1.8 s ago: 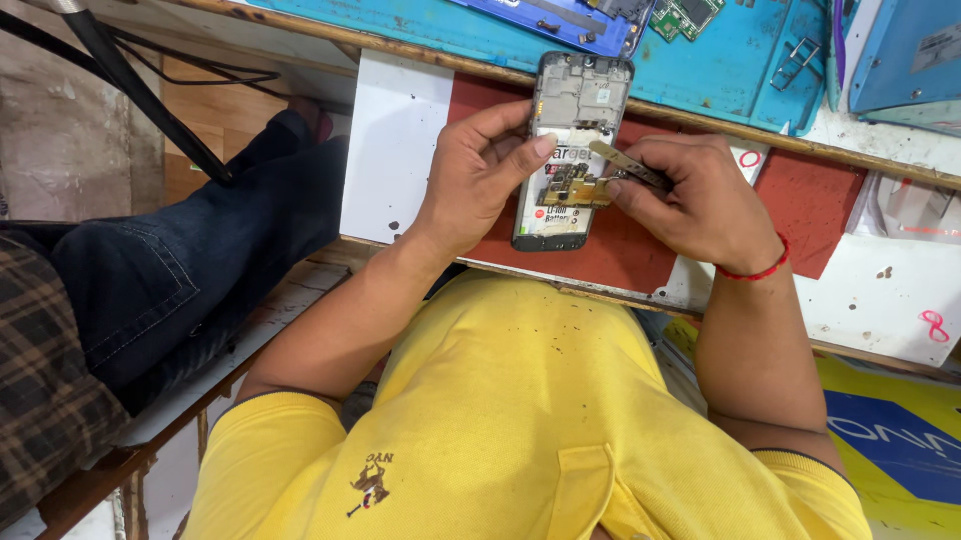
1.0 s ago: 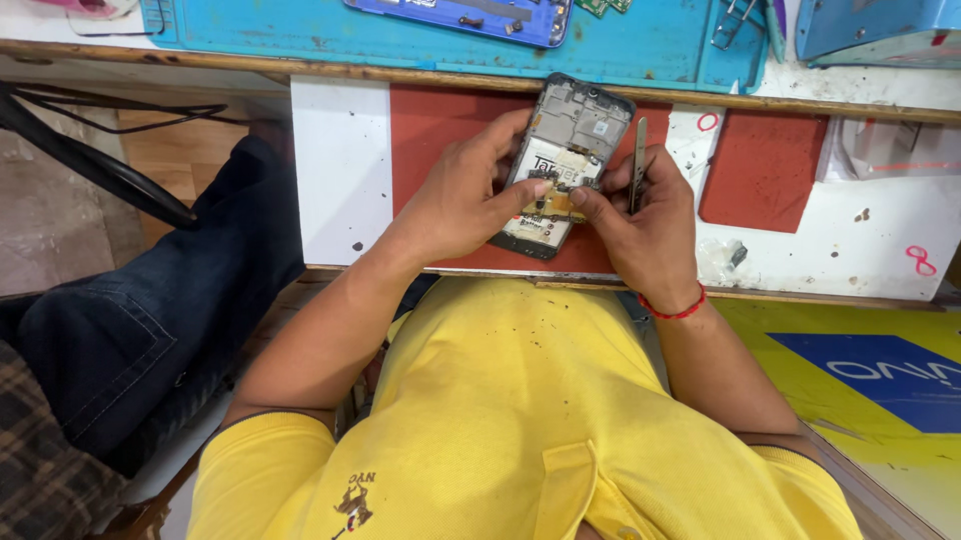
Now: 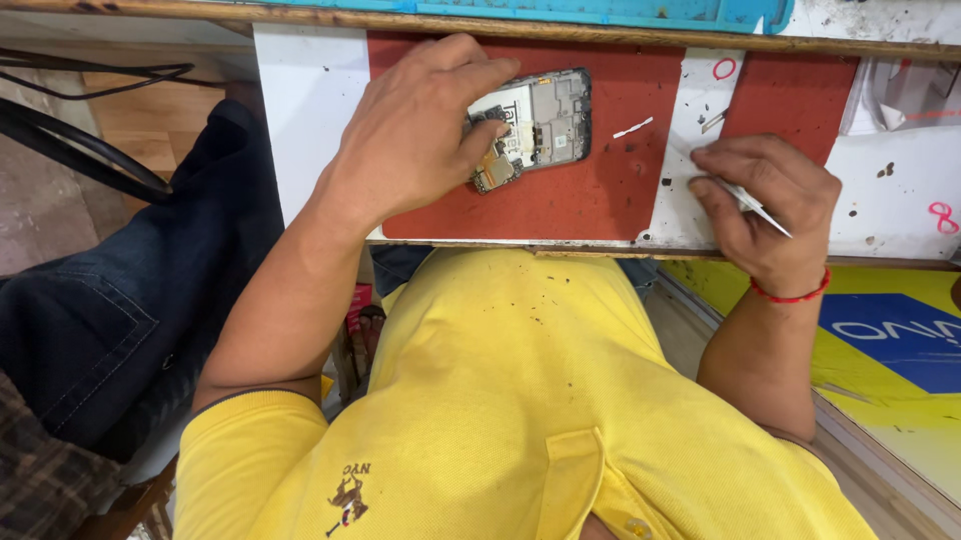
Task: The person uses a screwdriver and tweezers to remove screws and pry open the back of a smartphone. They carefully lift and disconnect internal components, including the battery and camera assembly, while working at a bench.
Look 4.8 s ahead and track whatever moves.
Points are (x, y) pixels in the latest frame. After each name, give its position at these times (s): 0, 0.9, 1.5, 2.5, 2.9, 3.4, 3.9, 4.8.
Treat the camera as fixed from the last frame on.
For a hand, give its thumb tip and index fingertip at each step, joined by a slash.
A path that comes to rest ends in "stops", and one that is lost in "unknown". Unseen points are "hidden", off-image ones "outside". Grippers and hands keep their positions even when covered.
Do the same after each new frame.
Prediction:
metal tweezers: (746, 202) (635, 134) (623, 134) (602, 140) (604, 144) (605, 146) (597, 147) (613, 147)
left hand: (495, 128)/(508, 69) (539, 194)/(511, 61) (527, 187)/(509, 70) stops
right hand: (695, 180)/(708, 165) (587, 116)/(587, 98) (583, 120)/(584, 109) (586, 136)/(569, 117) (580, 136)/(568, 117) (580, 137)/(569, 120) (582, 130)/(561, 116) (579, 122)/(575, 115)

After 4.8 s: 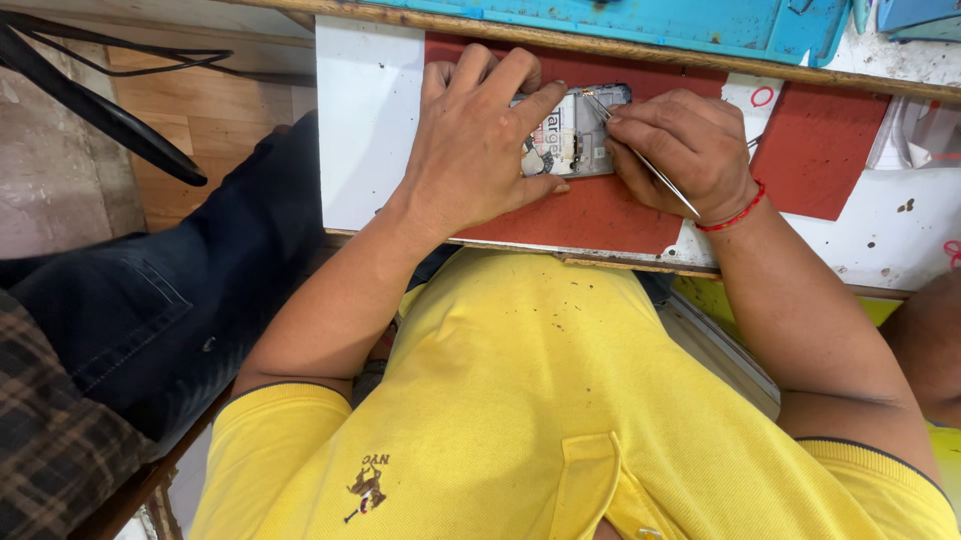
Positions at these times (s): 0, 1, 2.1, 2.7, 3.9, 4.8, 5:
metal tweezers: (646, 159) (616, 171) (617, 162) (625, 177) (624, 167) (624, 172) (634, 170)
right hand: (613, 134)/(613, 126) (593, 141)/(595, 132) (593, 134)/(594, 127) (596, 135)/(597, 125) (598, 137)/(600, 128) stops

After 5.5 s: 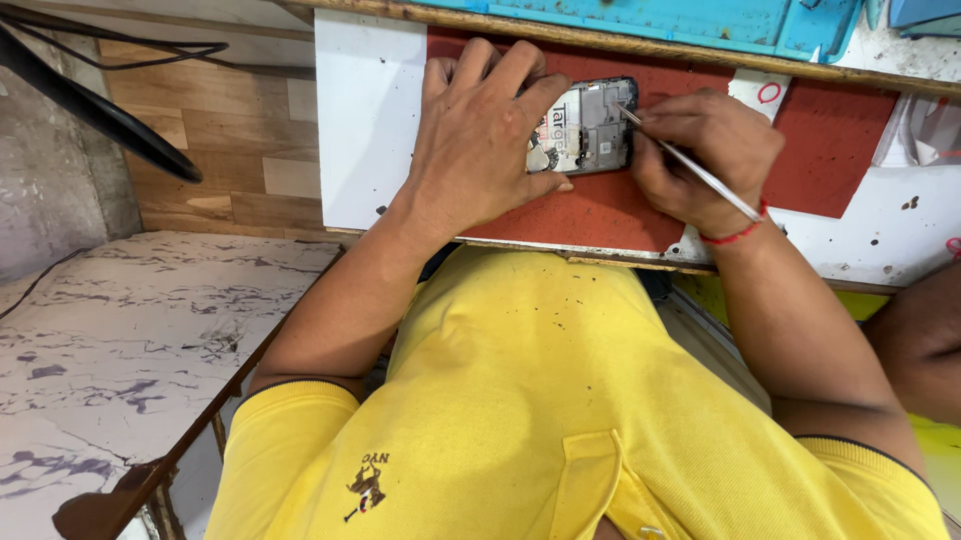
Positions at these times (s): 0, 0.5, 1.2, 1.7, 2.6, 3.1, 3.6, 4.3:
metal tweezers: (691, 165) (716, 214) (684, 168) (652, 158) (642, 158) stops
left hand: (565, 191)/(562, 83) (611, 202)/(599, 192) (560, 198)/(524, 86) (580, 186)/(562, 79) stops
right hand: (640, 128)/(652, 124) (668, 207)/(672, 198) (643, 142)/(651, 128) (621, 132)/(619, 113) (619, 128)/(609, 110) stops

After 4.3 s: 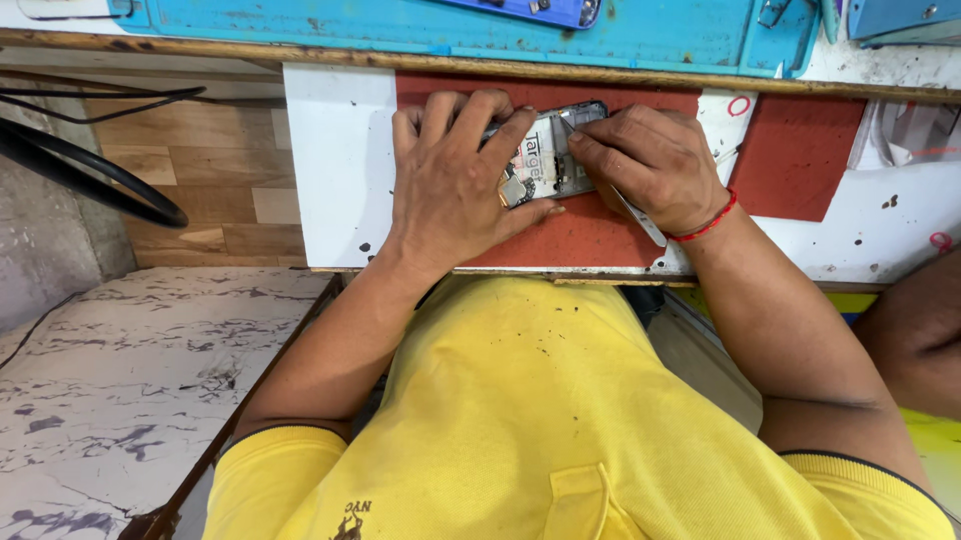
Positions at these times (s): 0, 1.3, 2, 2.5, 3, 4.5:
opened smartphone with white battery: (522, 156) (527, 157) (552, 182) (549, 170) (557, 155) (562, 147)
metal tweezers: (616, 186) (710, 196) (758, 181) (729, 153) stops
left hand: (552, 216)/(527, 117) (561, 211)/(536, 116) (566, 208)/(553, 164) (576, 229)/(564, 125) (546, 208)/(511, 99) (526, 212)/(520, 105)
right hand: (589, 160)/(577, 141) (697, 167)/(711, 146) (702, 160)/(714, 152) (714, 199)/(748, 189) (775, 185)/(800, 167) (751, 172)/(754, 154)

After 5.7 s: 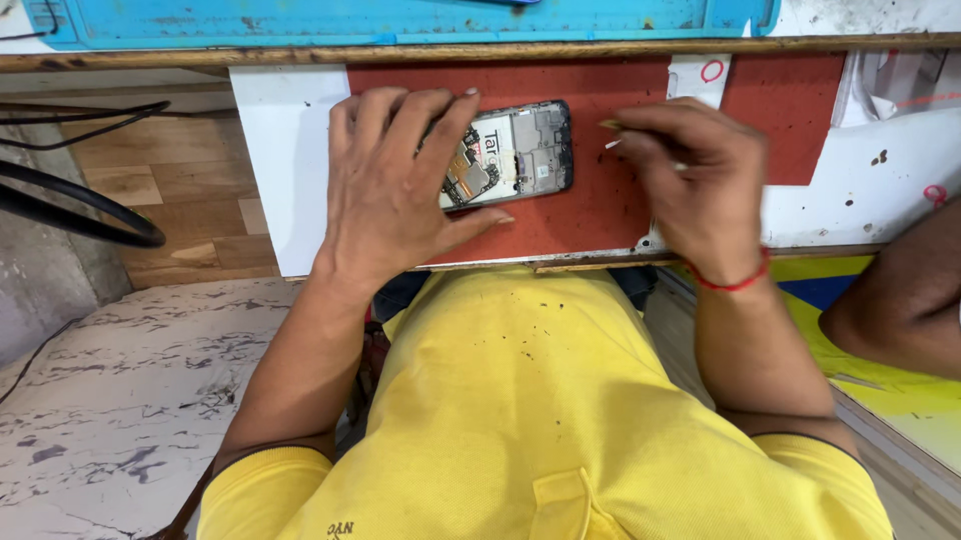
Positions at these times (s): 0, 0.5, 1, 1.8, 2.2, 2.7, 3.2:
opened smartphone with white battery: (488, 154) (488, 164) (482, 161) (479, 158) (456, 129) (446, 120) (383, 131)
small circuit board with copper shield: (467, 171) (467, 171) (459, 176) (497, 208) (503, 190) (515, 195) (537, 179)
tiny thin flex cable: (613, 125) (581, 132) (557, 139) hidden hidden hidden hidden
left hand: (502, 225)/(467, 103) (482, 211)/(449, 90) (477, 218)/(450, 128) (487, 183)/(473, 149) (481, 165)/(464, 126) (485, 163)/(447, 103) (389, 141)/(407, 91)
right hand: (632, 131)/(627, 110) (588, 135)/(589, 124) (568, 150)/(574, 141) (572, 190)/(581, 185) (528, 211)/(527, 198) (531, 205)/(529, 194) (548, 188)/(548, 179)

